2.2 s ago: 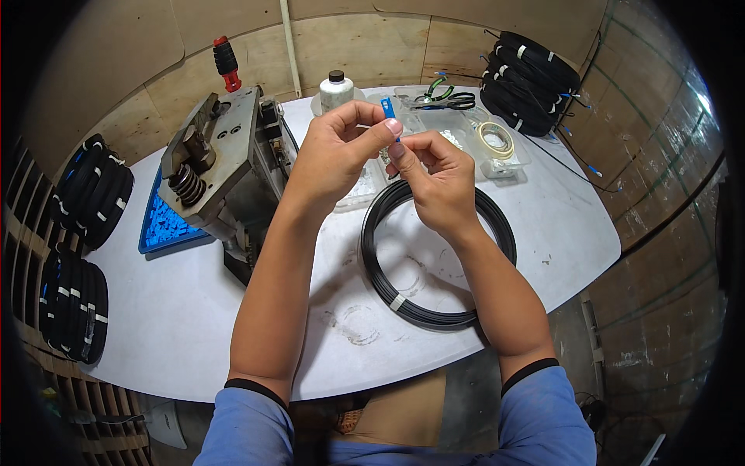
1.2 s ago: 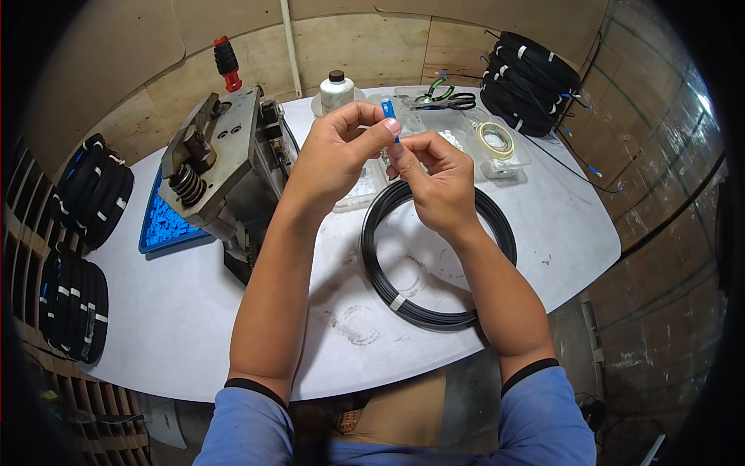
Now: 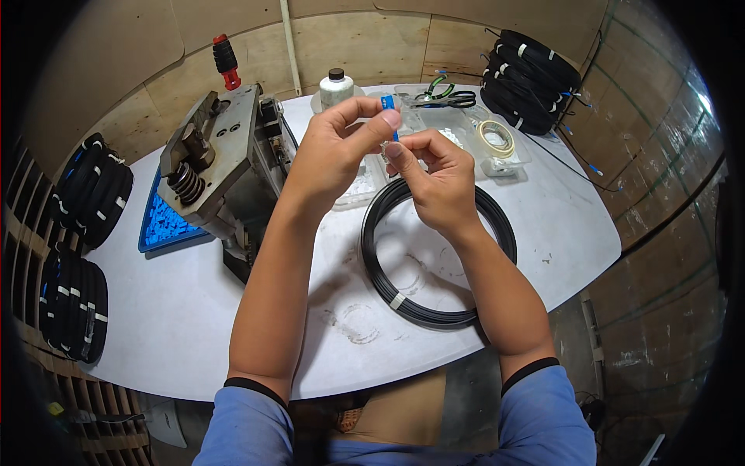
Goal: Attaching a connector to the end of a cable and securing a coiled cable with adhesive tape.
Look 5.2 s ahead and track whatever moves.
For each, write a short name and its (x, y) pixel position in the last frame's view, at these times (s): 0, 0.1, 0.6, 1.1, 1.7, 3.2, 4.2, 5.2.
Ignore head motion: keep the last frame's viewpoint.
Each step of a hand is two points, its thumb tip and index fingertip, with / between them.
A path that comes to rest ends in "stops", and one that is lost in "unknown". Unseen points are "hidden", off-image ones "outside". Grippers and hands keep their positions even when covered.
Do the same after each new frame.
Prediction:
blue cable connector: (389, 108) (389, 110) (394, 109) (394, 110) (395, 108) (393, 109) (388, 107) (407, 111)
left hand: (393, 117)/(396, 121) (397, 124)/(400, 128) (400, 127)/(404, 130) (395, 121)/(401, 124) (400, 123)/(400, 114) (399, 124)/(393, 116) (393, 116)/(393, 114) (378, 97)/(384, 93)

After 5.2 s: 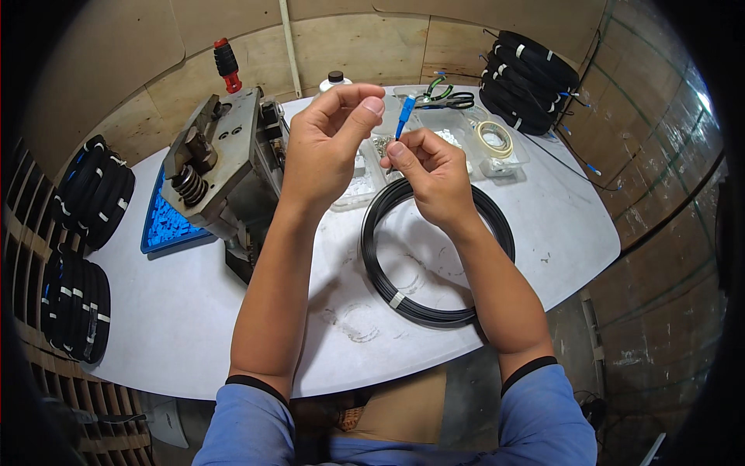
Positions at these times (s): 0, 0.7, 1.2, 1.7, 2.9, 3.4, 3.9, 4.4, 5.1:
coiled black cable: (436, 250) (439, 253) (442, 246) (437, 249) (437, 240) (438, 239) (437, 242) (458, 223) (450, 214)
blue cable connector: (405, 113) (444, 210) (433, 263) (431, 267) (397, 272) (397, 272) (397, 272) (362, 274) (337, 252)
left hand: (376, 100)/(381, 96) (417, 152)/(414, 141) (399, 216)/(382, 189) (378, 209)/(372, 192) (382, 206)/(368, 194) (380, 213)/(368, 202) (380, 207)/(371, 201) (438, 146)/(434, 123) (447, 135)/(454, 108)
right hand: (390, 148)/(389, 154) (418, 222)/(417, 220) (409, 271)/(413, 264) (437, 266)/(440, 259) (481, 232)/(508, 210) (490, 239)/(507, 211) (493, 244)/(510, 215) (522, 224)/(553, 203) (534, 225)/(564, 197)

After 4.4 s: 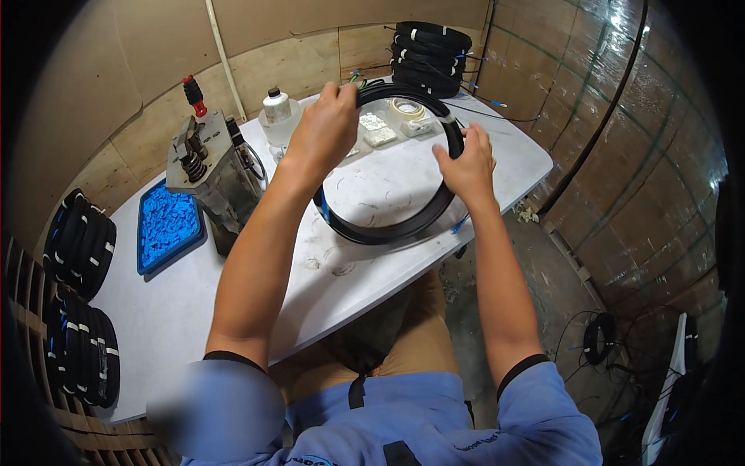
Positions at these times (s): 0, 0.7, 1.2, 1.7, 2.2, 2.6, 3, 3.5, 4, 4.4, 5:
coiled black cable: (387, 163) (376, 155) (391, 158) (391, 156) (394, 157) (392, 156) (394, 155) (378, 149) (371, 152) (379, 154) (381, 154)
blue cable connector: (325, 211) (302, 190) (319, 181) hidden hidden hidden (323, 163) (309, 158) (305, 164) (311, 163) (311, 164)
left hand: (353, 110)/(346, 97) (357, 101)/(356, 83) (375, 109)/(374, 83) (344, 123)/(344, 105) (363, 109)/(364, 91) (367, 107)/(363, 99) (366, 106)/(380, 75) (354, 102)/(369, 77) (338, 105)/(348, 80) (358, 102)/(370, 78) (361, 106)/(353, 97)
right hand: (439, 152)/(459, 130) (444, 145)/(460, 119) (415, 108)/(406, 90) (415, 109)/(410, 91) (407, 112)/(409, 98) (408, 111)/(402, 77) (426, 88)/(405, 83) (420, 106)/(410, 71) (390, 109)/(382, 83) (393, 106)/(384, 86) (403, 107)/(391, 90)

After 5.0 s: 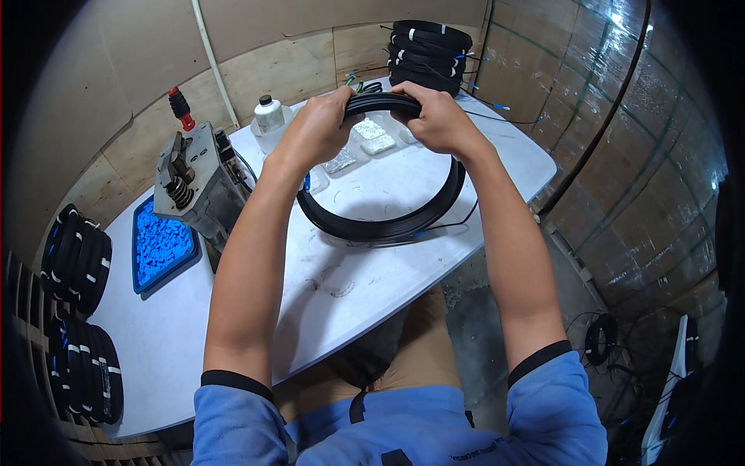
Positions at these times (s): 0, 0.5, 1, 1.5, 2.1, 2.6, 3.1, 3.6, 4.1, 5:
coiled black cable: (381, 168) (380, 166) (379, 167) (375, 155) (382, 157) (363, 147) (368, 157) (374, 162) (375, 166) (385, 169)
left hand: (359, 115)/(350, 105) (355, 117)/(356, 99) (350, 117)/(345, 108) (349, 110)/(341, 103) (360, 109)/(357, 101) (336, 106)/(340, 96) (354, 106)/(356, 97) (365, 112)/(375, 88) (358, 116)/(362, 96) (366, 117)/(364, 103)
right hand: (404, 116)/(391, 98) (394, 118)/(392, 97) (387, 111)/(368, 89) (390, 105)/(369, 78) (403, 108)/(392, 85) (384, 103)/(377, 83) (397, 110)/(395, 91) (405, 119)/(398, 94) (401, 121)/(382, 85) (410, 120)/(391, 89)

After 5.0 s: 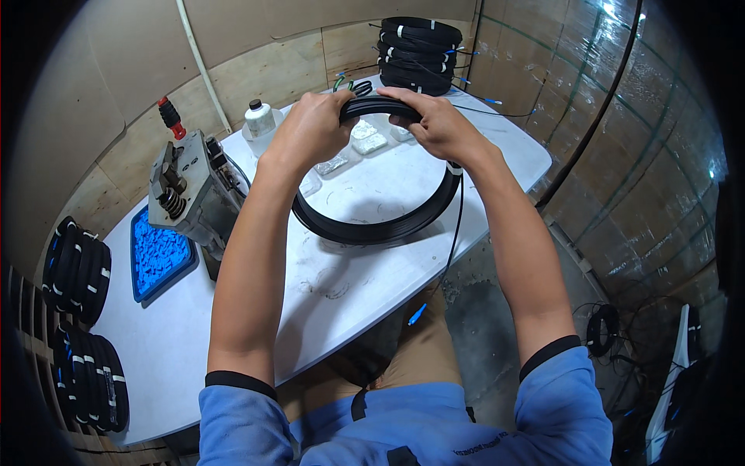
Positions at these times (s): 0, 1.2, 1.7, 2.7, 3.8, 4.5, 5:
left hand: (354, 118)/(351, 105) (343, 120)/(337, 114) (348, 116)/(341, 111) (341, 119)/(339, 111) (340, 122)/(333, 112) (356, 126)/(353, 115) (352, 126)/(350, 114)
right hand: (398, 120)/(378, 89) (389, 120)/(381, 96) (384, 119)/(388, 107) (385, 116)/(385, 101) (379, 118)/(377, 97) (403, 92)/(402, 89) (406, 121)/(404, 119)

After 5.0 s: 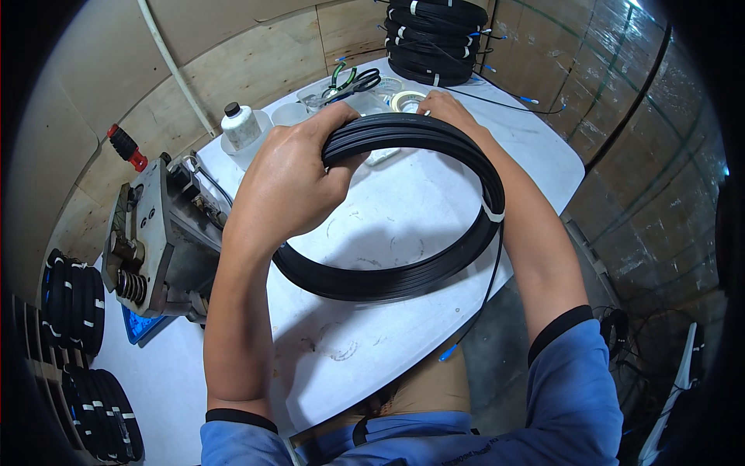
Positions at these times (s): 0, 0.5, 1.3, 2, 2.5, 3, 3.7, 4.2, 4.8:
coiled black cable: (384, 206) (386, 221) (384, 234) (392, 232) (392, 230) (386, 220) (381, 219) (380, 220) (374, 224)
roll of white adhesive tape: (410, 101) (396, 55) (408, 56) (412, 71) (410, 77) (390, 67) (367, 77) (364, 78) (365, 102)
left hand: (355, 155)/(352, 135) (405, 148)/(362, 85) (410, 164)/(366, 86) (428, 180)/(393, 107) (422, 175)/(386, 109) (357, 106)/(343, 103) (333, 110)/(329, 108) (338, 110)/(332, 110) (332, 115)/(325, 116)
right hand: (423, 121)/(421, 117) (422, 71)/(413, 57) (406, 97)/(399, 82) (416, 104)/(409, 90) (411, 101)/(407, 88) (387, 102)/(381, 84) (365, 107)/(355, 87) (362, 107)/(355, 90) (362, 103)/(365, 97)

